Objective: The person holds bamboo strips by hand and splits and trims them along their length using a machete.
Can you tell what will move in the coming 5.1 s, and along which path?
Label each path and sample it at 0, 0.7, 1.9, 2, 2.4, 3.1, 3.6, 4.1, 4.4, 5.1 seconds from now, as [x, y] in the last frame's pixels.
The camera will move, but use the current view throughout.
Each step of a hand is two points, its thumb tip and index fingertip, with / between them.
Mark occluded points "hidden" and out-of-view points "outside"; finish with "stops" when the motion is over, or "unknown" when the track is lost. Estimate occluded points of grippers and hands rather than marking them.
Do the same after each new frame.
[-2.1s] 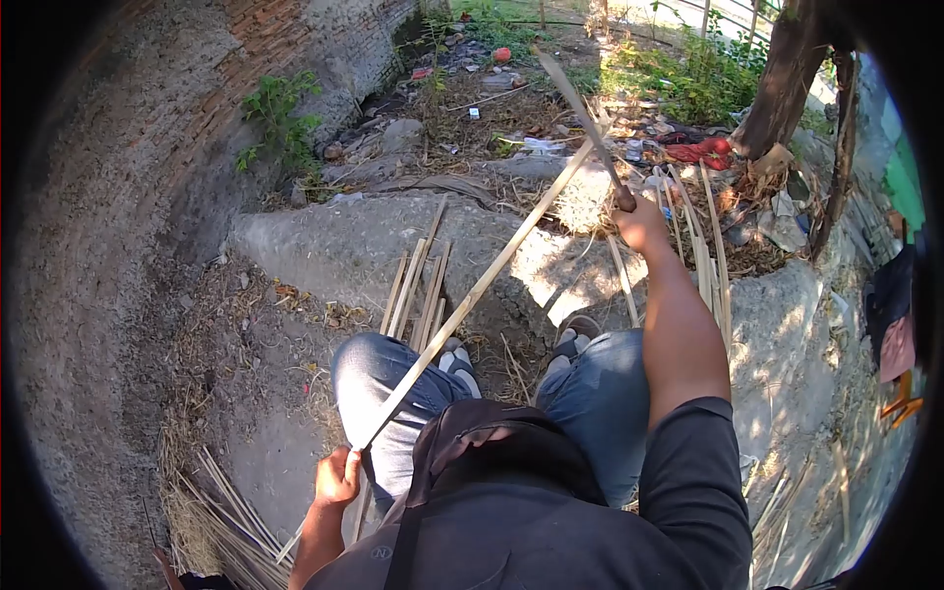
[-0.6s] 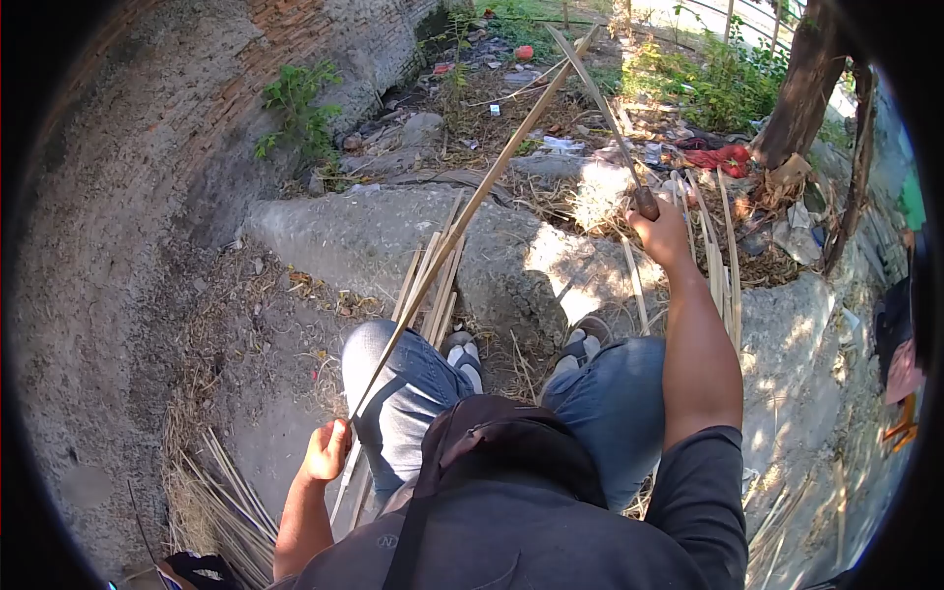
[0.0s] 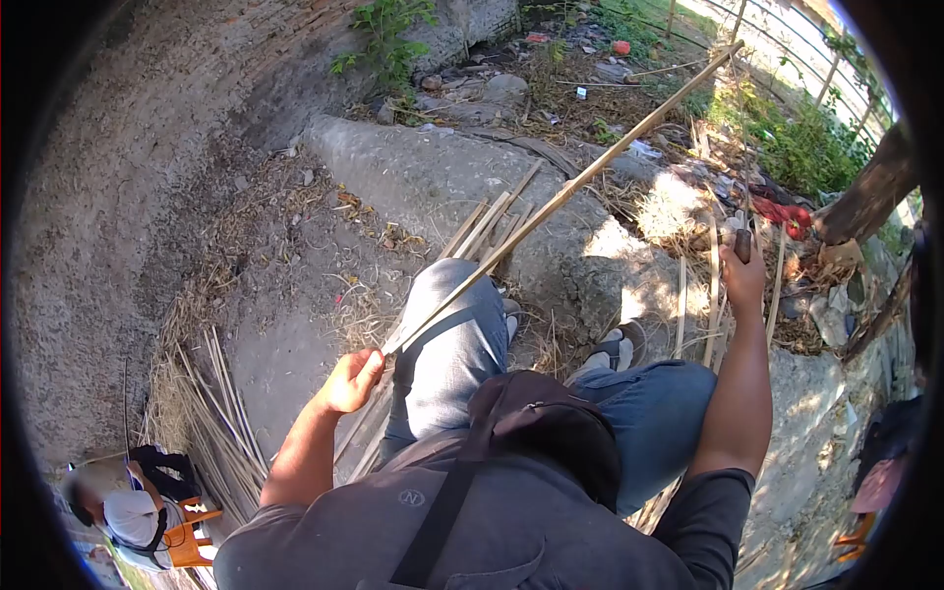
machete with wooden handle: [745, 209] [754, 200] [571, 258] [589, 243] [557, 227] [573, 186] [562, 194] [597, 172] [593, 174] [596, 186]
long bamboo strip: [553, 204] [580, 179] [622, 208] [632, 219] [637, 204] [619, 190] [609, 193] [613, 188] [603, 198] [610, 219]
left hand: [378, 352]/[374, 380] [408, 280]/[405, 306] [463, 339]/[441, 351] [465, 337]/[441, 347] [488, 317]/[459, 330] [492, 300]/[465, 315] [475, 306]/[453, 322] [466, 308]/[445, 325] [461, 316]/[440, 333] [457, 327]/[436, 337]
right hand: [724, 244]/[728, 254] [731, 263]/[738, 276] [665, 309]/[674, 301] [673, 306]/[682, 297] [656, 289]/[661, 278] [647, 273]/[653, 265] [638, 273]/[646, 267] [665, 259]/[668, 255] [650, 275]/[657, 269] [665, 267]/[669, 262]

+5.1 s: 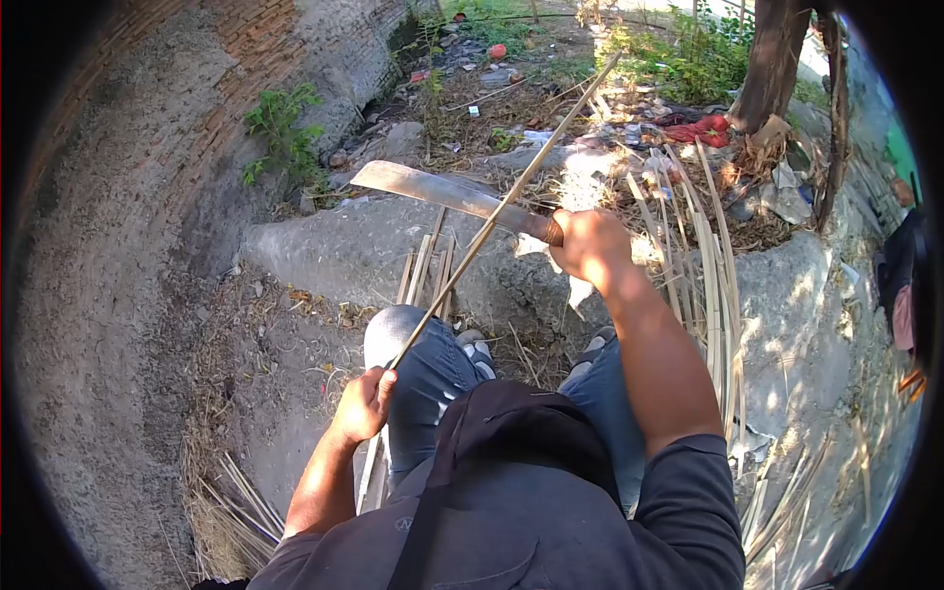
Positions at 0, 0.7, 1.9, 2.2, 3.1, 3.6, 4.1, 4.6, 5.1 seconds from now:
machete with wooden handle: [465, 199] [461, 200] [466, 190] [465, 177] [454, 180] [479, 160] [493, 148] [524, 136] [442, 244]
long bamboo strip: [491, 221] [485, 233] [465, 210] [465, 199] [471, 192] [478, 203] [479, 209] [483, 258] [473, 231]
left hand: [393, 372]/[385, 388] [390, 381]/[381, 399] [376, 373]/[371, 394] [379, 372]/[377, 392] [371, 372]/[367, 388] [371, 381]/[366, 396] [370, 379]/[368, 400] [359, 409]/[351, 423] [382, 382]/[379, 399]
right hand: [561, 239]/[565, 232] [550, 258]/[556, 249] [563, 243]/[566, 233] [555, 247]/[561, 238] [552, 253]/[560, 240] [567, 221]/[575, 213] [571, 224]/[580, 214] [588, 204]/[602, 207] [553, 253]/[556, 240]

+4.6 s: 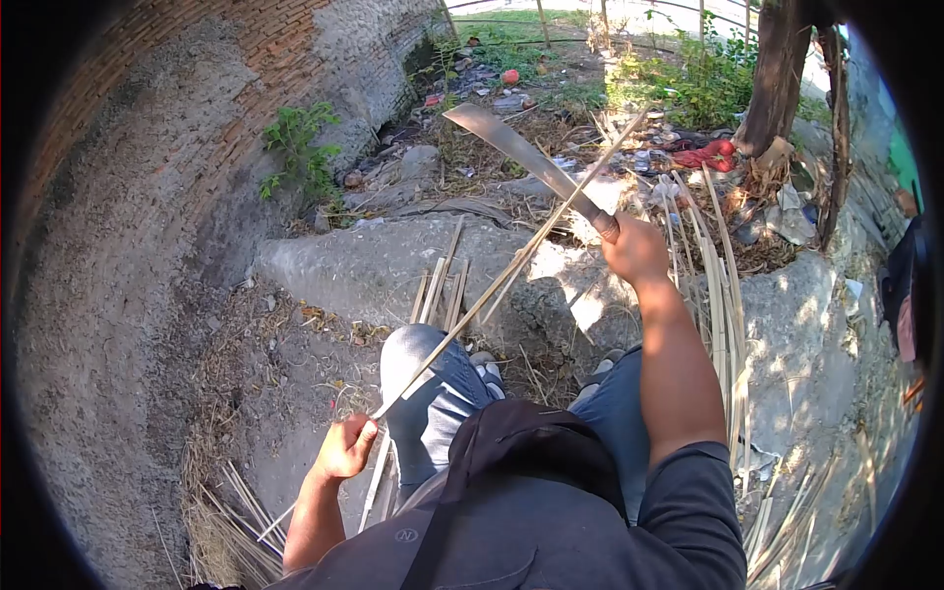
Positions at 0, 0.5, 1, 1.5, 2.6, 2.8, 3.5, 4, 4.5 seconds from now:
machete with wooden handle: [540, 165] [461, 266] [586, 145] [545, 150] [496, 221] [472, 290] [590, 161] [583, 154] [571, 163]
long bamboo strip: [499, 280] [491, 254] [465, 310] [500, 220] [514, 241] [473, 283] [473, 308] [490, 297] [484, 293]
left hand: [375, 420]/[366, 435] [399, 395]/[394, 412] [385, 408]/[381, 421] [395, 381]/[392, 400] [384, 404]/[378, 423] [350, 413]/[345, 434] [351, 452]/[341, 454] [403, 444]/[375, 416] [394, 425]/[374, 435]
right hand: [599, 230]/[612, 233] [565, 276]/[568, 264] [625, 232]/[630, 228] [579, 245]/[591, 255] [584, 261]/[590, 260] [574, 275]/[575, 269] [632, 237]/[636, 239] stops

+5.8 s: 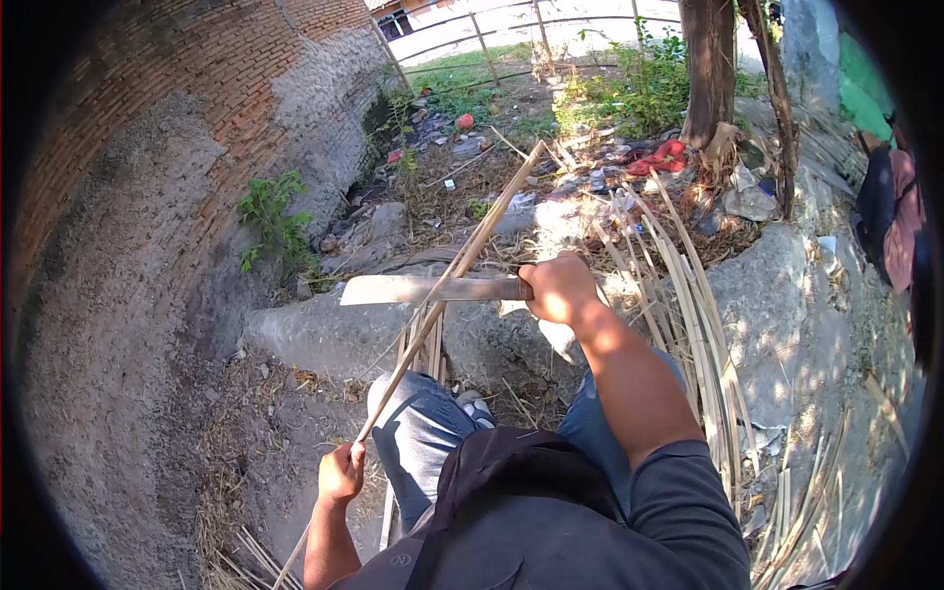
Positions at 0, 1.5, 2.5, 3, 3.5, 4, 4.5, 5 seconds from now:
machete with wooden handle: [445, 289] [574, 198] [443, 252] [494, 198] [516, 189] [440, 266] [420, 285] [448, 247]
long bamboo strip: [423, 330] [369, 365] [399, 351] [413, 353] [394, 369] [401, 349] [388, 329] [403, 337]
left hand: [362, 446]/[353, 462] [315, 481]/[314, 496] [359, 437]/[352, 453] [350, 458]/[338, 473] [330, 461]/[320, 472] [339, 452]/[327, 463] [337, 439]/[327, 452] [342, 439]/[330, 449]
right hand: [538, 294]/[535, 285] [589, 260]/[595, 260] [534, 280]/[540, 275] [548, 264]/[557, 262] [559, 254]/[567, 255] [532, 286]/[534, 280] [520, 296]/[521, 287] [533, 292]/[535, 285]

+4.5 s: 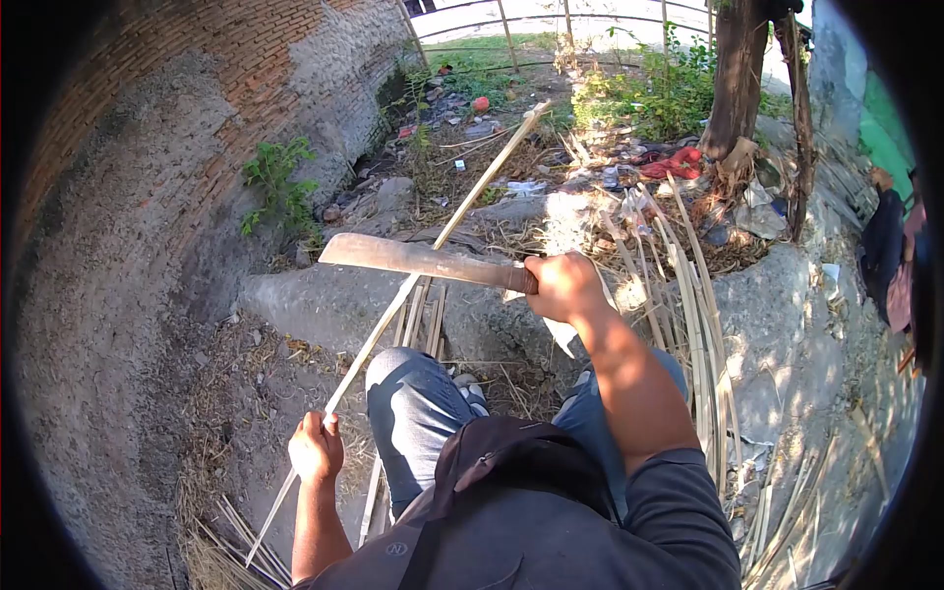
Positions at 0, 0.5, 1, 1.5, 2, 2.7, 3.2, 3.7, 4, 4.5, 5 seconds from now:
machete with wooden handle: [435, 263] [468, 227] [495, 199] [471, 212] [439, 291] [444, 284] [624, 193] [639, 202] [651, 200] [634, 197] [630, 202]
long bamboo strip: [395, 305] [411, 314] [405, 321] [406, 313] [428, 326] [428, 323] [445, 336] [490, 332] [485, 336] [498, 331] [514, 313]
left hand: [333, 416]/[322, 428] [338, 416]/[325, 425] [340, 416]/[325, 424] [347, 414]/[330, 418] [360, 418]/[340, 424] [364, 417]/[347, 428] [390, 407]/[372, 419] [445, 398]/[422, 394] [445, 396]/[425, 393] [448, 388]/[430, 375] [513, 456]/[525, 355]
right hand: [537, 284]/[539, 275] [550, 282]/[552, 274] [550, 271]/[552, 261] [546, 274]/[548, 265] [533, 292]/[534, 281] [541, 289]/[542, 279] [590, 223]/[600, 240] [600, 218]/[603, 226] [601, 224]/[602, 224] [589, 231]/[585, 228] [588, 231]/[586, 230]

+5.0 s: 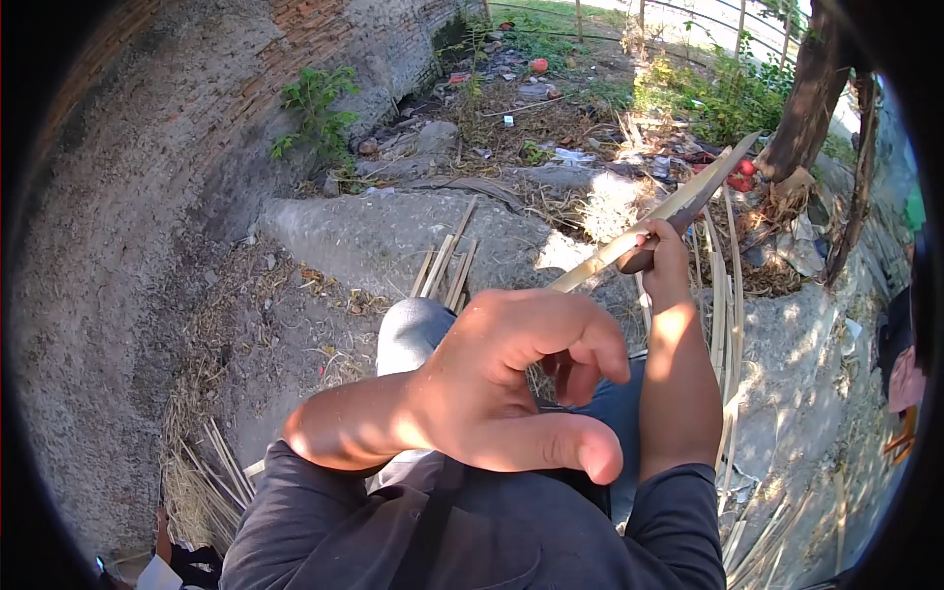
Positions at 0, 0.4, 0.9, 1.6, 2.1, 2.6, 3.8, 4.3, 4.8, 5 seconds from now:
machete with wooden handle: [698, 202] [700, 197] [696, 199] [704, 204] [685, 198] [617, 94] [521, 232] [510, 134] [550, 151] [535, 161]
long bamboo strip: [553, 288] [515, 317] [515, 319] [534, 308] [485, 336] [476, 286] [505, 270] [502, 256] [540, 281] [535, 286]
left hand: [589, 502]/[603, 363] [609, 580]/[679, 405] [515, 589]/[709, 408] [422, 395]/[387, 342] [374, 420]/[352, 411] [388, 378]/[366, 376] [398, 326]/[396, 344] [411, 329]/[411, 342] [318, 339]/[295, 247] unknown
right hand: [649, 220]/[646, 218] [648, 219]/[645, 216] [646, 220]/[645, 215] [654, 223]/[649, 219] [642, 223]/[641, 229] [639, 208]/[655, 213] [606, 276]/[609, 267] [519, 270]/[535, 245] [537, 271]/[545, 271] [534, 278]/[546, 273]

